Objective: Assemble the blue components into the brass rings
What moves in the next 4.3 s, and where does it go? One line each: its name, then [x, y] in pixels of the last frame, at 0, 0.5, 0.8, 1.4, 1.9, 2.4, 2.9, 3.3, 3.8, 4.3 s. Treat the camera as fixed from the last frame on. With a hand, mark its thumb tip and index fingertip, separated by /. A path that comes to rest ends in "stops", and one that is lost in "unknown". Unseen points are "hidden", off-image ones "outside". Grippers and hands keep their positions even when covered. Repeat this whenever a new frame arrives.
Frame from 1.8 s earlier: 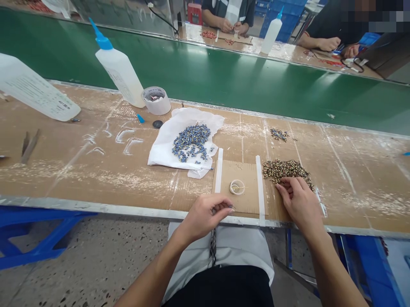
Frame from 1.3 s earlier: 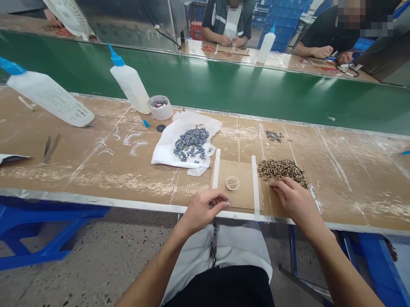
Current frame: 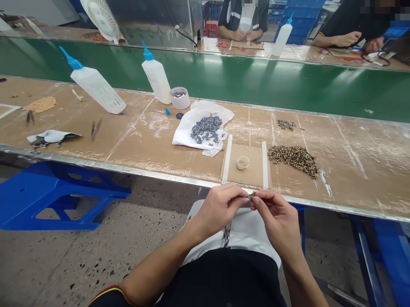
small blue component: [249, 197] [246, 186] [238, 187] [237, 188] [242, 185] [243, 184] [243, 182] [241, 182] [240, 184] [241, 179]
small brass ring: [253, 195] [250, 184] [242, 189] [240, 187] [245, 183] [246, 181] [246, 180] [245, 181] [242, 181] [244, 178]
left hand: [247, 198]/[250, 203] [243, 183]/[245, 190] [234, 183]/[233, 193] [234, 186]/[234, 192] [240, 184]/[242, 189] [239, 181]/[238, 189] [239, 181]/[238, 188] [240, 180]/[239, 186] [238, 180]/[238, 188] [240, 177]/[240, 184]
right hand: [256, 199]/[256, 197] [251, 189]/[251, 190] [244, 191]/[247, 198] [241, 190]/[243, 196] [247, 187]/[246, 186] [248, 183]/[247, 187] [247, 182]/[247, 185] [246, 182]/[246, 183] [245, 184]/[246, 189] [247, 178]/[245, 180]

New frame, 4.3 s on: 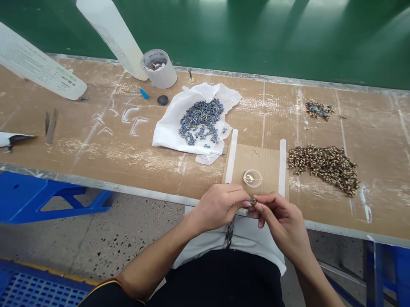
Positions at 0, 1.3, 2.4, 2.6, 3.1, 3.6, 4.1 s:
small blue component: [250, 203] [250, 212] [260, 225] [258, 227] [283, 197] hidden hidden
small brass ring: [254, 202] [255, 211] [263, 224] [261, 226] [288, 198] hidden hidden
left hand: [248, 202]/[247, 208] [247, 212]/[242, 222] [251, 222]/[250, 234] [248, 222]/[247, 234] [207, 151]/[210, 146] [192, 138]/[194, 138] [187, 129]/[192, 124]
right hand: [258, 204]/[255, 205] [262, 217]/[258, 204] [263, 228]/[265, 237] [263, 229]/[267, 241] [292, 201]/[287, 204] [334, 106]/[330, 109] [326, 192]/[320, 188]

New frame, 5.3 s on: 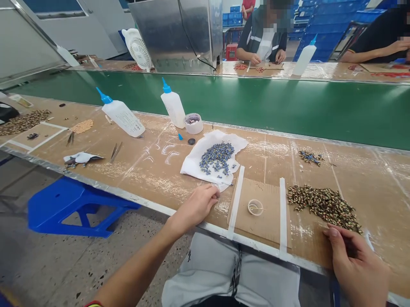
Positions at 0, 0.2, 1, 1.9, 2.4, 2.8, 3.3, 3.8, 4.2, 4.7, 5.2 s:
small blue component: hidden [216, 195] [233, 205] [247, 224] [246, 223] stops
thin wooden toothpick: [258, 207] [258, 207] [258, 207] [258, 207] [259, 207] [264, 208] [261, 220] [259, 220] [259, 221] [259, 208] [259, 208]
left hand: [214, 199]/[219, 200] [212, 196]/[219, 195] [230, 210]/[236, 208] [245, 226]/[247, 230] [246, 225]/[247, 227] [247, 225]/[249, 228] [249, 225]/[252, 227] [249, 225]/[253, 227] [249, 225]/[252, 227] [246, 224]/[248, 226] [246, 223]/[247, 225]
right hand: [331, 232]/[330, 230] [331, 233]/[330, 231] [329, 231]/[330, 229] [257, 207]/[254, 208] [263, 202]/[259, 207] [274, 208]/[272, 208] [269, 220]/[268, 218] [267, 222]/[265, 220] [266, 222]/[263, 220] [269, 211]/[266, 204] [302, 212]/[298, 207]

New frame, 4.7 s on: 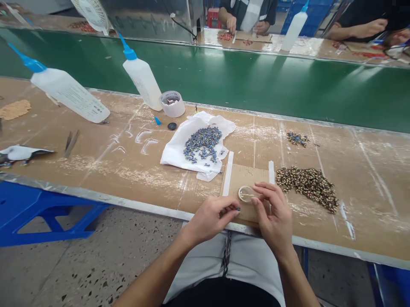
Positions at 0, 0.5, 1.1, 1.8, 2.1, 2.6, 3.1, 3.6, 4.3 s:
small blue component: [238, 210] [239, 209] [241, 215] [254, 232] [255, 251] [250, 299] [244, 306] outside [249, 216]
small brass ring: hidden hidden [291, 192] [260, 230] [261, 247] [253, 287] outside [249, 300] [254, 218]
left hand: [237, 213]/[239, 215] [237, 212]/[238, 214] [240, 219]/[242, 220] [253, 233]/[256, 236] [249, 246]/[253, 256] [239, 293]/outside [240, 306]/outside outside [242, 215]/[247, 228]
right hand: [260, 198]/[257, 191] [290, 194]/[285, 189] [292, 198]/[288, 195] [262, 238]/[260, 234] [263, 255]/[263, 261] [256, 294]/outside outside/[251, 290] [251, 306]/outside [258, 220]/[258, 222]

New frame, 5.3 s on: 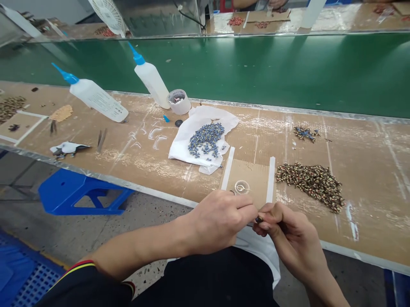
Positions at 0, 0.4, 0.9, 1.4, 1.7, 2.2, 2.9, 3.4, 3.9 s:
small blue component: [256, 219] [253, 212] [261, 209] [255, 212] [257, 214] [257, 208] hidden hidden hidden
small brass ring: [259, 219] [257, 214] [266, 209] [258, 212] [261, 215] [262, 207] hidden hidden hidden
left hand: [241, 212]/[244, 225] [257, 214]/[247, 230] [261, 213]/[258, 217] [245, 207]/[248, 221] [247, 209]/[246, 222] [244, 195]/[246, 192] [192, 159]/[194, 164] [207, 159]/[212, 162] [208, 176]/[212, 174]
right hand: [261, 222]/[269, 235] [270, 223]/[263, 205] [268, 215]/[264, 212] [260, 218]/[263, 226] [263, 220]/[267, 232] [268, 212]/[267, 213] [320, 155]/[318, 152] [312, 207]/[312, 204] [256, 200]/[257, 191]

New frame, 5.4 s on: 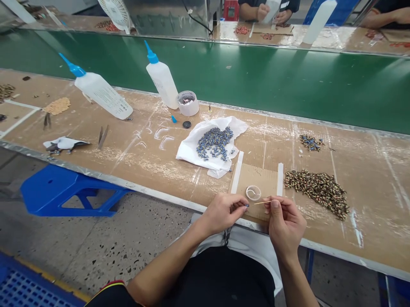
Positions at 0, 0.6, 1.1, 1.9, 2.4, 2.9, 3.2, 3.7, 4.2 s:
thin wooden toothpick: [261, 202] [258, 203] [256, 204] [254, 193] stops
small blue component: [247, 206] [249, 204] [248, 205] [245, 205] [243, 201] [244, 203] [248, 211] [257, 223] [257, 225]
left hand: [246, 209]/[250, 210] [247, 209]/[250, 210] [247, 209]/[249, 211] [245, 208]/[245, 209] [243, 204]/[244, 206] [244, 206]/[245, 207] [246, 212]/[249, 214] [258, 228]/[261, 224] [255, 228]/[259, 229]
right hand: [272, 201]/[270, 200] [267, 203]/[266, 200] [264, 205]/[263, 202] [259, 195]/[257, 193] [300, 193]/[300, 191] [296, 190]/[294, 195] [302, 200]/[298, 200] [270, 228]/[271, 222] [266, 232]/[266, 228]

